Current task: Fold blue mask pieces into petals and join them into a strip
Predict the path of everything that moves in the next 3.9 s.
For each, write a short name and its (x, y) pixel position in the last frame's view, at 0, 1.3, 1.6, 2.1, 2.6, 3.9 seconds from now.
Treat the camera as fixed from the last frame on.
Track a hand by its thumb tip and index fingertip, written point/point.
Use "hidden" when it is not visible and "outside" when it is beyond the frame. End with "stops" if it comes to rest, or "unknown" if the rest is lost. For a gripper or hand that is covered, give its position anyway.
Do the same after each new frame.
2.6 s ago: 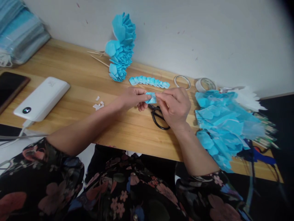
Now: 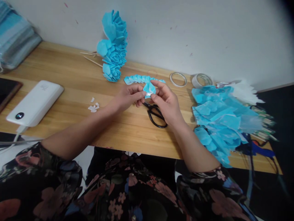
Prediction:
small folded blue mask petal: (149, 90) (150, 97) (147, 98) stops
left hand: (150, 94)/(143, 98) (153, 94)/(146, 96) (147, 96)/(145, 96) (146, 90)/(144, 92) (148, 91)/(146, 95) (148, 95)/(143, 98)
right hand: (150, 94)/(148, 82) (152, 95)/(151, 83) (148, 97)/(146, 86) (150, 93)/(150, 85) (149, 94)/(149, 85) (152, 91)/(148, 95)

